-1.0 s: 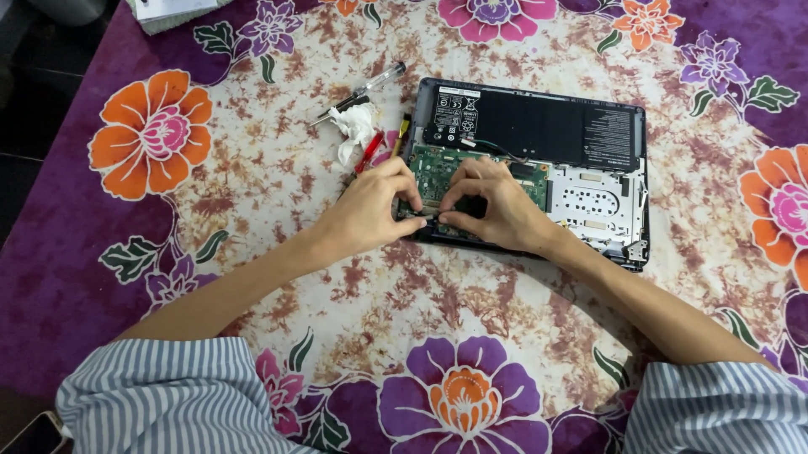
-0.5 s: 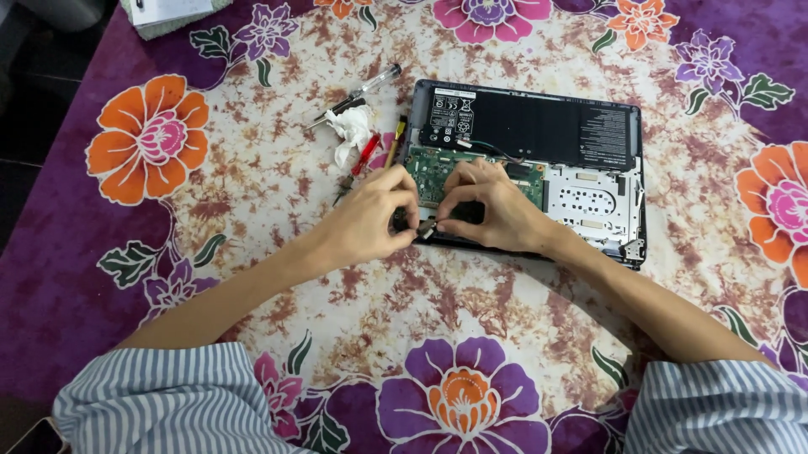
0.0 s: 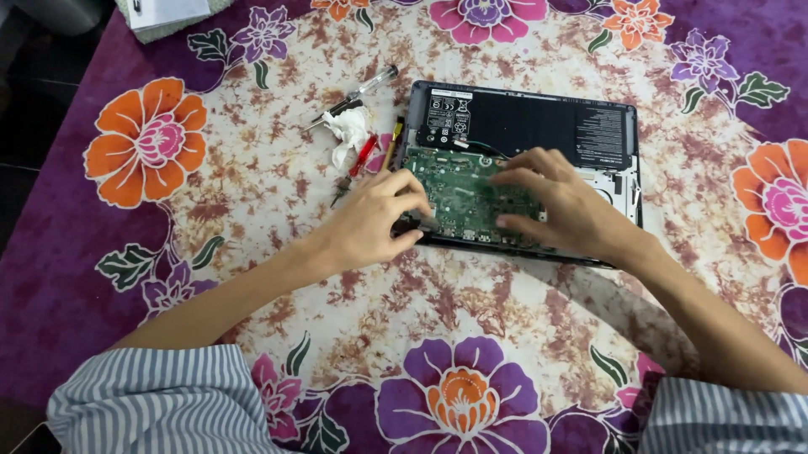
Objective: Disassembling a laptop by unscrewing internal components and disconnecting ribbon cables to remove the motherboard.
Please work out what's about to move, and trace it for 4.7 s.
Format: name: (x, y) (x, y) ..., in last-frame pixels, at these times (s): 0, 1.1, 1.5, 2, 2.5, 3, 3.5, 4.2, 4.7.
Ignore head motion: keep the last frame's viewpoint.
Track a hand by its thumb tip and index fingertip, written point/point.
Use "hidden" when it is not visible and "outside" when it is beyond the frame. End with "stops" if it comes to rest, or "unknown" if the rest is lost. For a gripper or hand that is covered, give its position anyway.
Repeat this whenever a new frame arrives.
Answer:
black laptop battery: (525, 127) (529, 126) (528, 126) (530, 105) (541, 104) (523, 190) (517, 194) (514, 195) (577, 184)
crumpled white tissue: (348, 135) (348, 135) (348, 135) (348, 135) (348, 135) (348, 135) (348, 135) (360, 129) (496, 198)
left hand: (418, 236)/(424, 215) (442, 152)/(456, 98) (444, 147)/(456, 97) (448, 108)/(452, 89) (424, 95)/(442, 93) (407, 182)/(444, 197) (387, 172)/(422, 178) (333, 133)/(349, 113) (503, 200)/(502, 154)
right hand: (500, 224)/(497, 187) (604, 175)/(606, 108) (593, 178)/(603, 107) (622, 126)/(614, 108) (647, 125)/(641, 103) (631, 215)/(610, 186) (634, 233)/(597, 189) (626, 230)/(593, 190) (501, 212)/(492, 188)

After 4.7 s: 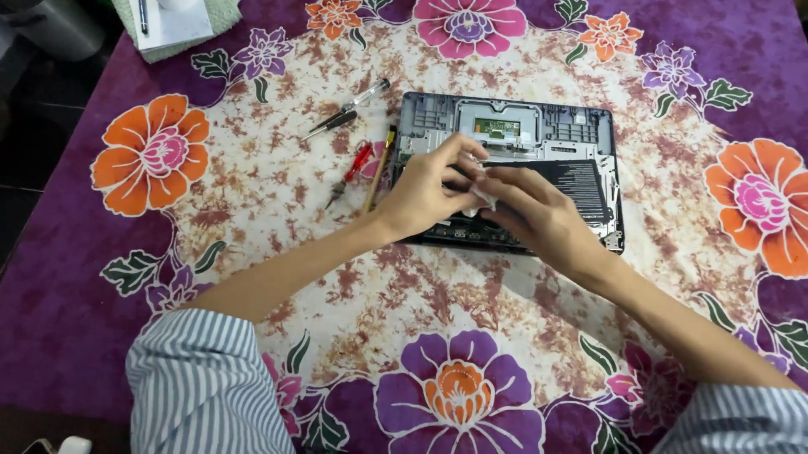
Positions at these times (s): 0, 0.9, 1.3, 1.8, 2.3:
black laptop battery: (555, 180) (493, 194) (513, 172) (518, 179) (533, 179)
crumpled white tissue: (480, 193) (518, 194) (467, 203) (447, 188) (445, 172)
left hand: (489, 197)/(485, 155) (425, 238)/(432, 170) (421, 238)/(444, 159) (427, 229)/(439, 108) (432, 148)/(444, 121)
right hand: (486, 208)/(477, 186) (532, 197)/(519, 196) (472, 217)/(465, 207) (447, 215)/(443, 206) (450, 188)/(441, 188)

